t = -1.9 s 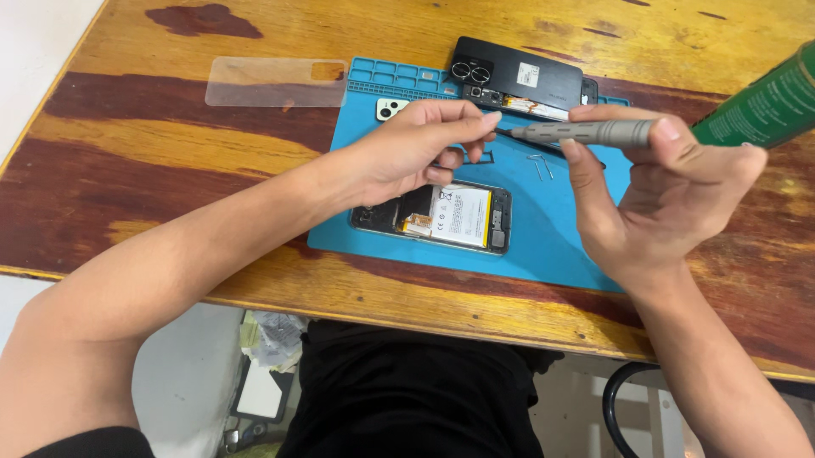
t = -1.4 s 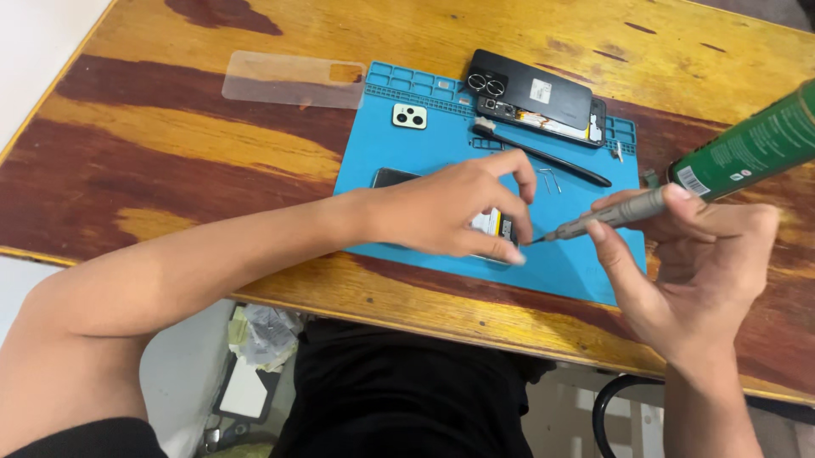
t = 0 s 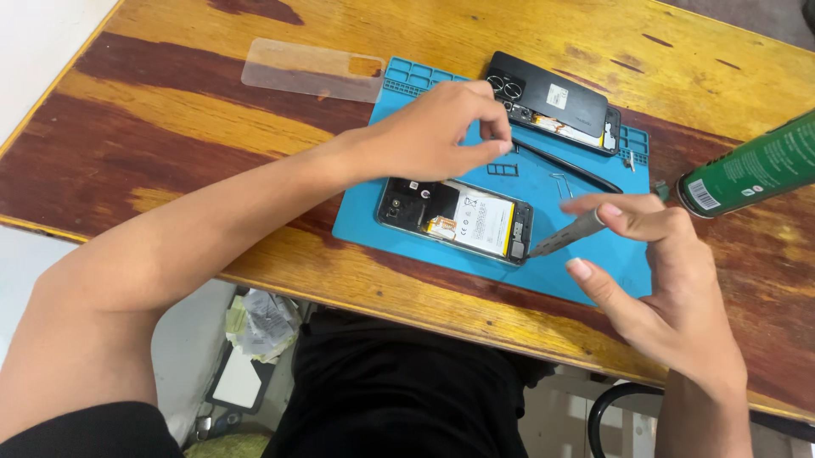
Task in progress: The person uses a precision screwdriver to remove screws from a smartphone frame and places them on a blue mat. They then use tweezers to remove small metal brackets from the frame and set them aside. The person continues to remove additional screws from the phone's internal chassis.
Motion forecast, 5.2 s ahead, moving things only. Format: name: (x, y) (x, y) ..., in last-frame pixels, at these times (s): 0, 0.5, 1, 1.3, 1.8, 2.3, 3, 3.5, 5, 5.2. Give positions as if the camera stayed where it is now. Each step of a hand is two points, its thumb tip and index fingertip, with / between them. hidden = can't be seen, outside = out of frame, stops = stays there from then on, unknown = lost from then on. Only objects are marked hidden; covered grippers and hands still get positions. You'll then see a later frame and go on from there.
gray precision screwdriver: (573, 232) (572, 232) (572, 232) (564, 220) (539, 197) (594, 105) (605, 100) (606, 102) (489, 142) (490, 141)
left hand: (501, 153)/(495, 146) (485, 143)/(480, 136) (463, 133)/(470, 128) (479, 146)/(481, 135) (485, 135)/(477, 131) (491, 151)/(493, 144) (502, 137)/(490, 151) (503, 119)/(511, 132) (407, 203)/(423, 190) (399, 209)/(421, 192)
right hand: (576, 265)/(623, 241) (570, 265)/(615, 235) (571, 279)/(613, 240) (558, 245)/(600, 210) (542, 226)/(565, 166) (582, 113)/(639, 63) (585, 107)/(657, 73) (590, 116)/(676, 97) (484, 157)/(528, 128) (482, 156)/(529, 126)

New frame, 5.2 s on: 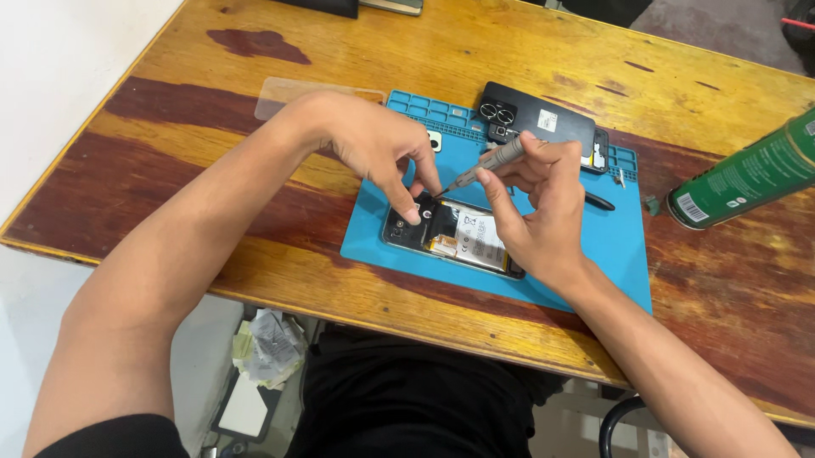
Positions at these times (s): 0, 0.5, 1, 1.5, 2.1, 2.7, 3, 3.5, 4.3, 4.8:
gray precision screwdriver: (489, 163) (473, 161) (461, 160) (457, 158) (460, 156) (575, 103) (576, 105) (579, 107) (596, 102) (591, 106)
left hand: (408, 228)/(427, 211) (410, 208)/(425, 194) (437, 146)/(448, 138) (484, 147)/(477, 124) (467, 135)/(468, 129) (472, 103)/(464, 126) (492, 119)/(492, 125) (492, 130)/(491, 130) (494, 100)/(492, 124) (496, 107)/(492, 128)
right hand: (483, 176)/(524, 149) (467, 181)/(498, 140) (478, 159)/(484, 142) (485, 153)/(482, 150) (464, 168)/(472, 138) (578, 103)/(625, 72) (576, 103)/(624, 83) (576, 111)/(634, 87) (592, 104)/(658, 89) (588, 107)/(653, 90)

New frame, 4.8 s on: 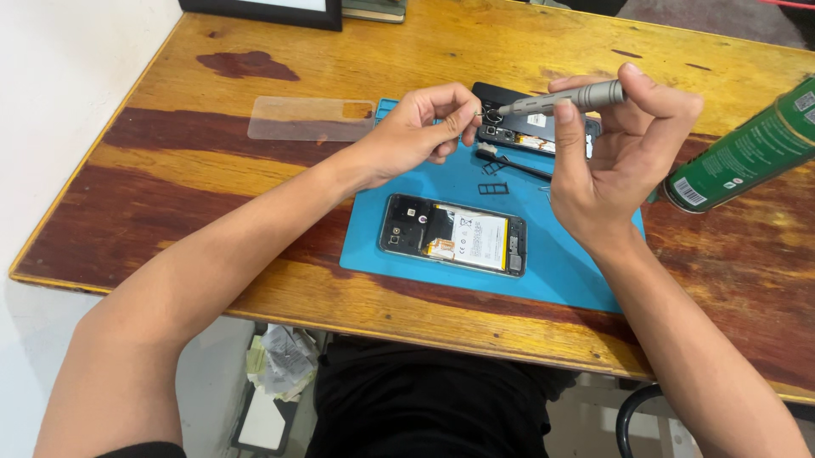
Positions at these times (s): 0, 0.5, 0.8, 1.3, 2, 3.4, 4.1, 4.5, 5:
gray precision screwdriver: (562, 100) (561, 100) (560, 101) (557, 102) (479, 112) (418, 155) (400, 158) (406, 151) (396, 156)
left hand: (475, 109)/(473, 130) (475, 112)/(475, 131) (474, 112)/(476, 131) (475, 117)/(477, 135) (440, 83)/(434, 164) (434, 116)/(425, 168) (430, 87)/(427, 124) (428, 132)/(442, 119) (473, 171)/(472, 141)
right hand: (560, 102)/(618, 80) (555, 103)/(617, 79) (556, 103)/(614, 79) (556, 104)/(612, 86) (471, 115)/(511, 79) (416, 161)/(437, 128) (416, 167)/(417, 137) (427, 129)/(437, 144) (433, 137)/(415, 135)

